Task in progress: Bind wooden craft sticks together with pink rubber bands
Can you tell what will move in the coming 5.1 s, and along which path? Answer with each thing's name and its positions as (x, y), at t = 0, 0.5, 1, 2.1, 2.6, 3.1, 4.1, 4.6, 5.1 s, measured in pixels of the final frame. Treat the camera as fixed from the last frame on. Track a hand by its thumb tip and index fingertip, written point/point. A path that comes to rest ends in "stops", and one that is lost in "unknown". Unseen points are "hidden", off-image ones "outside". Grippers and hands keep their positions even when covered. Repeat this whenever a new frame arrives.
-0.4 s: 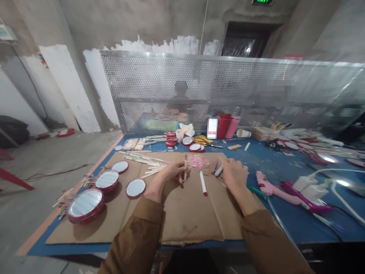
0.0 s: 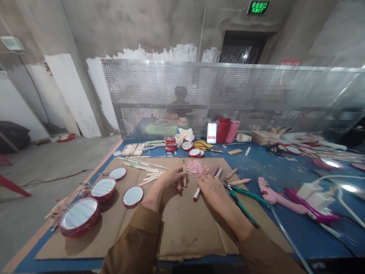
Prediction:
white marker with red end: (197, 193) (187, 191) (190, 187) hidden hidden (195, 172) stops
right hand: (203, 184)/(198, 186) (189, 178)/(187, 181) (194, 178)/(188, 180) unknown

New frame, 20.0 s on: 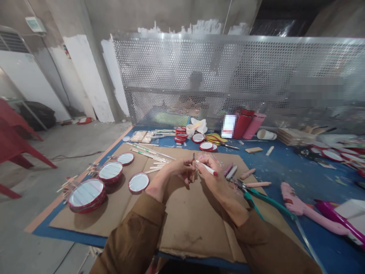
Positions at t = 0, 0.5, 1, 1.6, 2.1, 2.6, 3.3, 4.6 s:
left hand: (202, 171)/(195, 170) (202, 171)/(195, 170) (204, 177)/(195, 178) (203, 171)/(194, 172) stops

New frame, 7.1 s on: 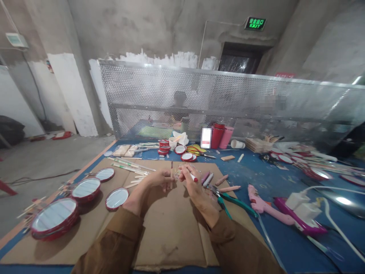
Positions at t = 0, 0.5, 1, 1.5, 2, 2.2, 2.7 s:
white marker with red end: (192, 175) (188, 175) (188, 175) (189, 175) (187, 180) (183, 181) (181, 183)
right hand: (182, 168)/(181, 175) (182, 171)/(183, 175) (181, 170)/(180, 174) (182, 169)/(181, 175) (178, 168)/(174, 177) (176, 173)/(172, 178) (174, 176)/(172, 177)

